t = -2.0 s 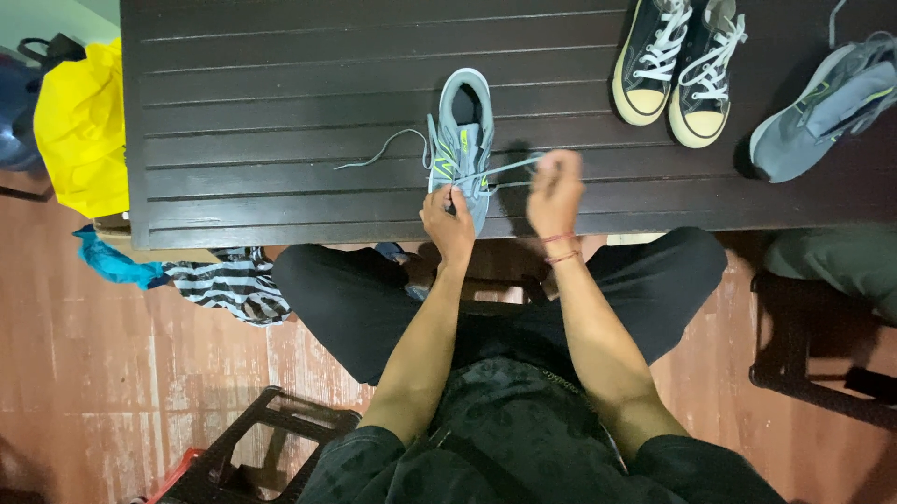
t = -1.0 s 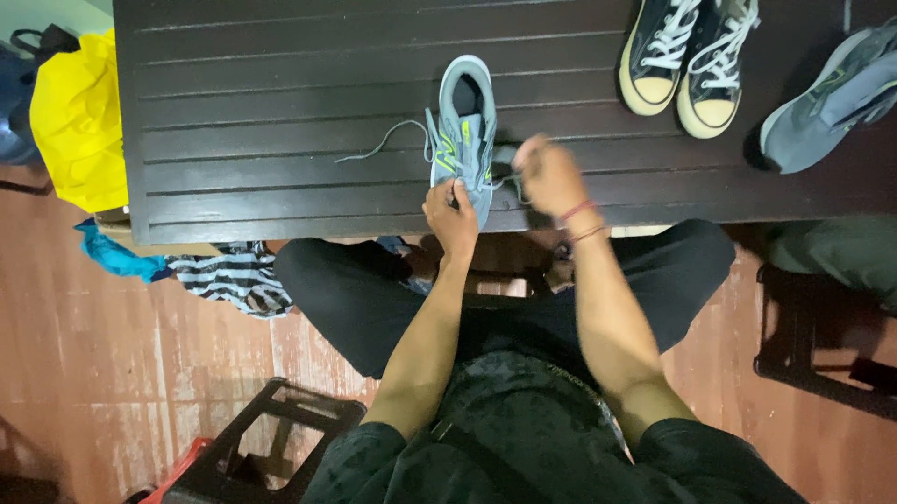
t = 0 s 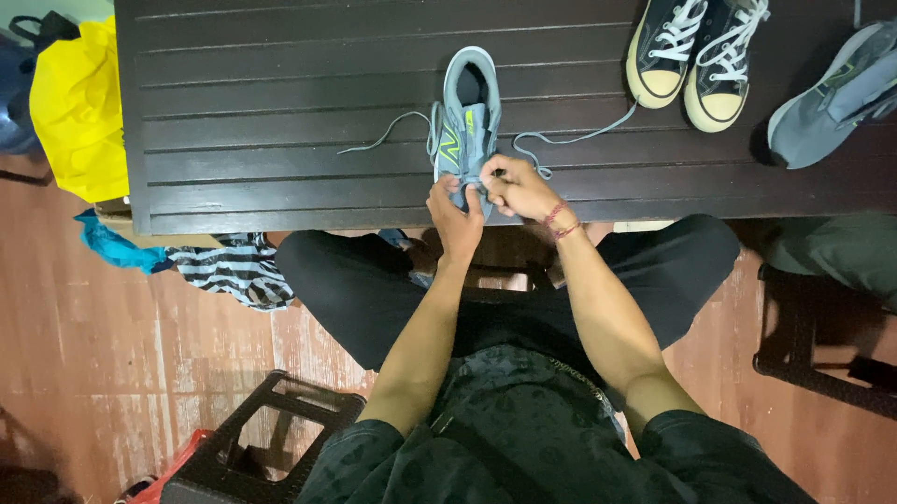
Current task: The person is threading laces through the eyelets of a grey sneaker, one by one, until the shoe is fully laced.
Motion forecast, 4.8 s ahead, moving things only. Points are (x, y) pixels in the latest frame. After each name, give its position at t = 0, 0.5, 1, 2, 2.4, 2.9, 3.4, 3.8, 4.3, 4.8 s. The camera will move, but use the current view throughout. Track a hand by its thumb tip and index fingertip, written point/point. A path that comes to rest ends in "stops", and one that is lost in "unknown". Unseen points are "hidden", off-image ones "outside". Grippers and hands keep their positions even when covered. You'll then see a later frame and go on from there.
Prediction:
grey shoelace: (479, 178) (473, 166) (501, 176) (535, 152) (532, 159) (549, 149) (545, 148) (549, 150) (547, 147) (537, 144)
right hand: (487, 178)/(480, 177) (476, 185)/(474, 180) (569, 183)/(559, 183) (477, 182)/(475, 177) (569, 163)/(561, 160) (478, 178)/(478, 172) (476, 193)/(486, 191) (483, 184)/(481, 181) (481, 176)/(481, 175) (594, 107)/(612, 82)

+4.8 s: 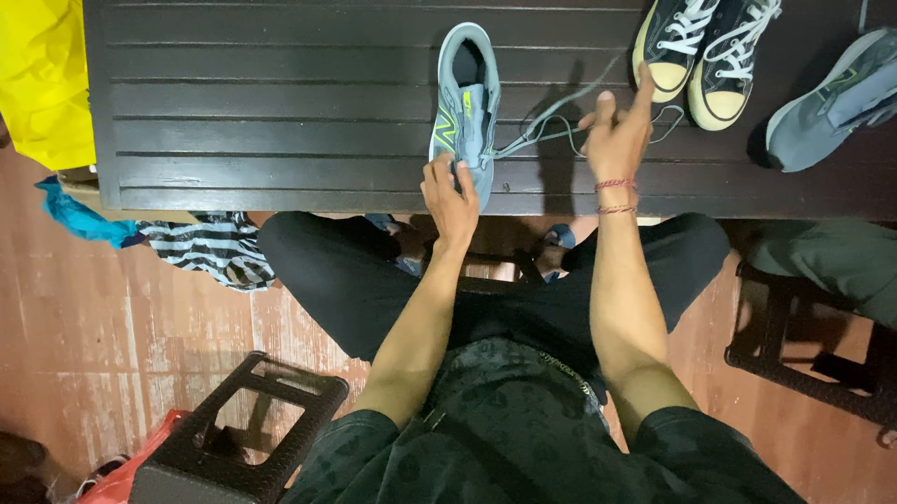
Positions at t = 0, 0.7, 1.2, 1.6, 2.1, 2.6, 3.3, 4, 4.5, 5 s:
grey shoelace: (540, 133) (544, 136) (515, 121) (493, 122) (492, 125) (494, 128) (492, 127) (499, 130) (492, 136) (513, 110)
left hand: (460, 166)/(456, 158) (490, 156)/(490, 152) (417, 102)/(426, 108) (389, 88)/(384, 89) (477, 164)/(478, 154) (484, 167)/(486, 157) (475, 163)/(488, 149) (456, 150)/(456, 146) (223, 159)/(218, 149) (523, 143)/(528, 111)
right hand: (601, 97)/(622, 71) (499, 167)/(499, 156) (475, 179)/(493, 157) (477, 180)/(492, 157) (494, 163)/(493, 162) (493, 162)/(492, 163) (489, 164)/(489, 158) (484, 179)/(496, 163) (495, 139)/(500, 130) (534, 66)/(536, 61)

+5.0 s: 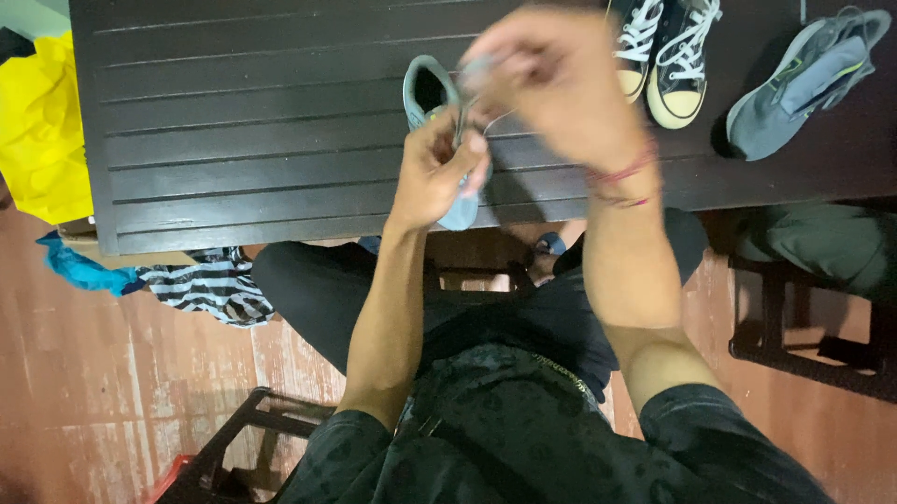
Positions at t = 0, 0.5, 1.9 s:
grey shoelace: (464, 119) (481, 163) (442, 170)
left hand: (478, 148)/(480, 119) (476, 150)/(472, 176) (412, 174)/(425, 175)
right hand: (474, 77)/(476, 73) (500, 175)/(488, 93) (471, 170)/(470, 175)

